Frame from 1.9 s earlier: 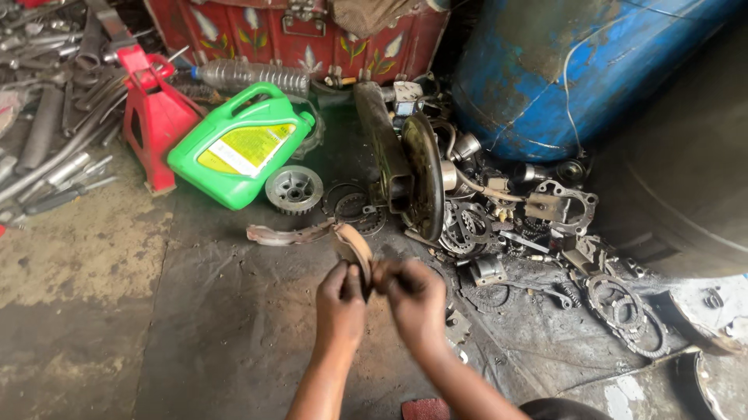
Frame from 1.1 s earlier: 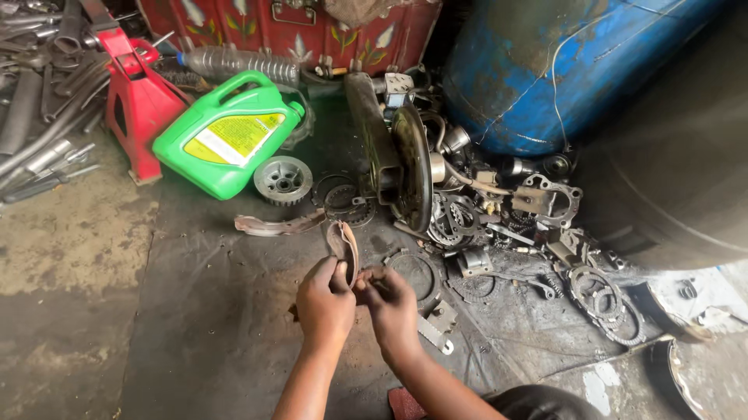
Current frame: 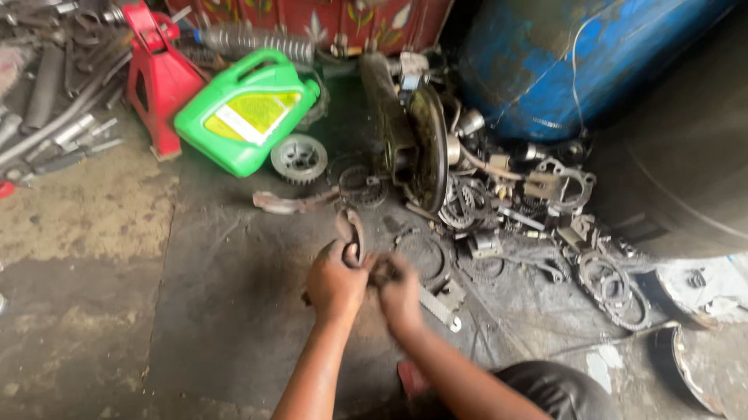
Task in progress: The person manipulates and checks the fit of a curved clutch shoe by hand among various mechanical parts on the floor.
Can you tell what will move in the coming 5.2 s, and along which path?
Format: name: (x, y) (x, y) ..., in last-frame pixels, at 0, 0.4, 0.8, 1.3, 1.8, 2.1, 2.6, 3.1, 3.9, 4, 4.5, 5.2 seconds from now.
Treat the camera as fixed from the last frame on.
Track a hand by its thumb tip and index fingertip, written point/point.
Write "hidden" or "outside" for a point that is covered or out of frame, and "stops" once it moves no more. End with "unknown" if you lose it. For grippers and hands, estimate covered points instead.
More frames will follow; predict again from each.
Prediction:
curved brake shoe with tan lining: (353, 238) (352, 236) (366, 234) (368, 242) (370, 239) (365, 234) (369, 230) (324, 215) (330, 216) (314, 217) (337, 218) (314, 219)
small folded piece of sandpaper: (374, 268) (368, 269) (382, 243) (382, 264) (386, 266) (381, 254) (377, 287) (381, 253) (371, 237) (380, 249) (359, 242) (354, 259)
left hand: (359, 247)/(350, 252) (347, 246)/(344, 256) (359, 249)/(358, 251) (362, 254)/(361, 258) (367, 248)/(368, 255) (357, 247)/(362, 257) (356, 234)/(364, 238) (314, 213)/(325, 203) (294, 216)/(325, 198) (282, 218)/(311, 199) (282, 216)/(310, 199) (292, 221)/(315, 206)
right hand: (374, 265)/(371, 256) (366, 269)/(362, 265) (382, 247)/(377, 242) (383, 257)/(379, 256) (387, 258)/(388, 257) (382, 254)/(381, 252) (367, 286)/(362, 270) (384, 249)/(387, 247) (373, 249)/(371, 242) (369, 244)/(368, 244) (378, 246)/(372, 242) (361, 251)/(347, 242)

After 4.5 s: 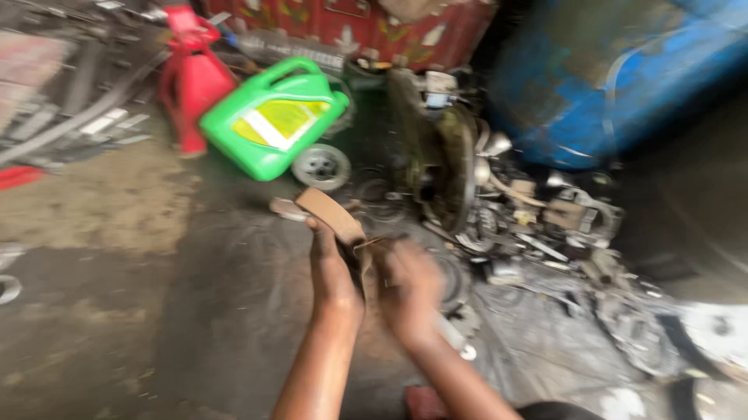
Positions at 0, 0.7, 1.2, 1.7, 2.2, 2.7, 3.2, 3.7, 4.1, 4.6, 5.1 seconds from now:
curved brake shoe with tan lining: (342, 226) (318, 226) (310, 227) (314, 230) (350, 220) (363, 219) (375, 229) (344, 238) (318, 245) (342, 249) (344, 252)
small folded piece of sandpaper: (367, 252) (361, 269) (371, 237) (386, 246) (375, 234) (381, 243) (391, 276) (366, 259) (364, 271) (372, 258) (374, 275)
left hand: (287, 223)/(314, 205) (296, 228)/(318, 212) (281, 233)/(297, 216) (275, 231)/(307, 210) (325, 223)/(350, 215) (354, 225)/(366, 225) (367, 231)/(371, 228) (317, 239)/(348, 230) (285, 247)/(319, 226) (320, 250)/(343, 234) (329, 253)/(353, 243)
right hand: (386, 257)/(380, 253) (367, 261)/(354, 252) (370, 258)/(365, 255) (385, 240)/(384, 240) (377, 249)/(376, 242) (384, 250)/(385, 247) (391, 273)/(387, 268) (371, 271)/(371, 261) (373, 275)/(365, 267) (377, 256)/(371, 248) (374, 272)/(373, 265)

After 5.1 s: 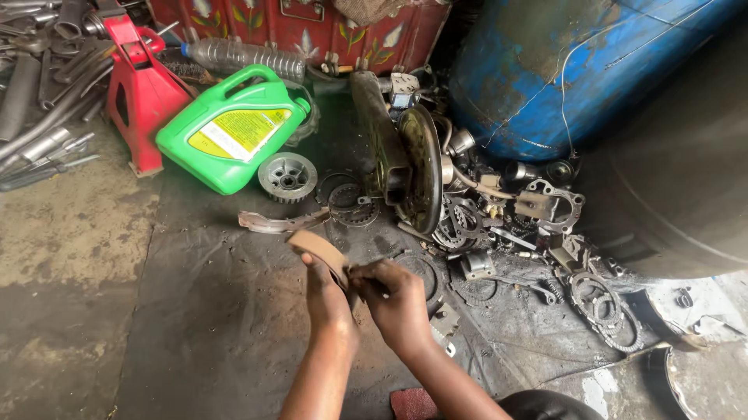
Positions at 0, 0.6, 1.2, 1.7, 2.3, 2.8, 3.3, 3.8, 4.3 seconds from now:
curved brake shoe with tan lining: (327, 257) (332, 258) (305, 248) (319, 242) (338, 234) (330, 236) (336, 244) (329, 234) (327, 233)
small folded piece of sandpaper: (355, 279) (357, 287) (340, 289) (345, 273) (359, 271) (350, 255) (354, 250) (351, 265) (350, 259)
left hand: (311, 258)/(336, 247) (313, 257)/(339, 256) (279, 251)/(309, 239) (296, 244)/(321, 232) (331, 239)/(333, 225) (323, 244)/(335, 233) (331, 250)/(338, 240) (324, 237)/(330, 233) (322, 233)/(325, 230)
right hand: (356, 277)/(355, 269) (369, 289)/(364, 282) (345, 297)/(342, 288) (350, 290)/(345, 277) (358, 274)/(357, 267) (353, 258)/(351, 251) (357, 256)/(354, 247) (354, 267)/(351, 259) (351, 265)/(348, 255)

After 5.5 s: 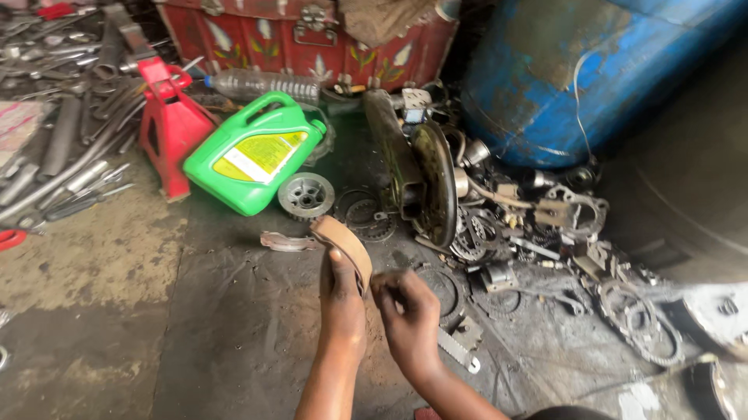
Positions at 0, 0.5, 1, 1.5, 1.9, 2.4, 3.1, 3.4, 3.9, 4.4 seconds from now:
curved brake shoe with tan lining: (349, 247) (352, 263) (361, 246) (352, 253) (359, 266) (346, 270) (294, 283) (328, 309) (359, 305) (356, 303)
small folded piece of sandpaper: (380, 283) (365, 288) (369, 264) (367, 281) (370, 293) (421, 244) (402, 263) (399, 266) (393, 270) (367, 295)
left hand: (335, 254)/(347, 239) (334, 264)/(361, 266) (342, 257)/(370, 264) (332, 252)/(360, 259) (344, 266)/(371, 280) (308, 255)/(333, 245) (258, 269)/(279, 258) (311, 258)/(328, 275) (356, 280)/(343, 311) (341, 277)/(338, 302)
right hand: (377, 288)/(376, 283) (363, 298)/(362, 283) (369, 281)/(367, 268) (368, 293)/(361, 278) (373, 299)/(370, 287) (419, 239)/(417, 234) (400, 259)/(397, 258) (399, 257)/(397, 255) (390, 275)/(388, 270) (374, 296)/(365, 291)

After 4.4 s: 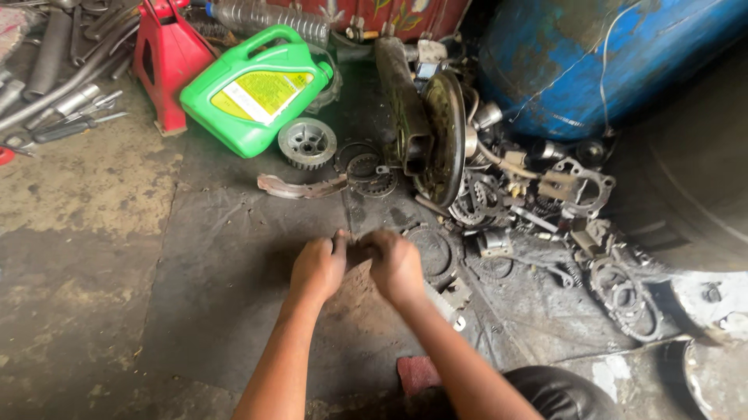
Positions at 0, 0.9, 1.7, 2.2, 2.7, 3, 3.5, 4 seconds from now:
small folded piece of sandpaper: (366, 249) (366, 252) (371, 252) (383, 252) (376, 250) (384, 250) (368, 252) (370, 256)
right hand: (373, 249)/(364, 244) (375, 253)/(365, 248) (374, 257)/(369, 252) (384, 262)/(373, 252) (382, 253)/(370, 243) (387, 257)/(374, 243) (380, 264)/(368, 253) (386, 263)/(374, 256)

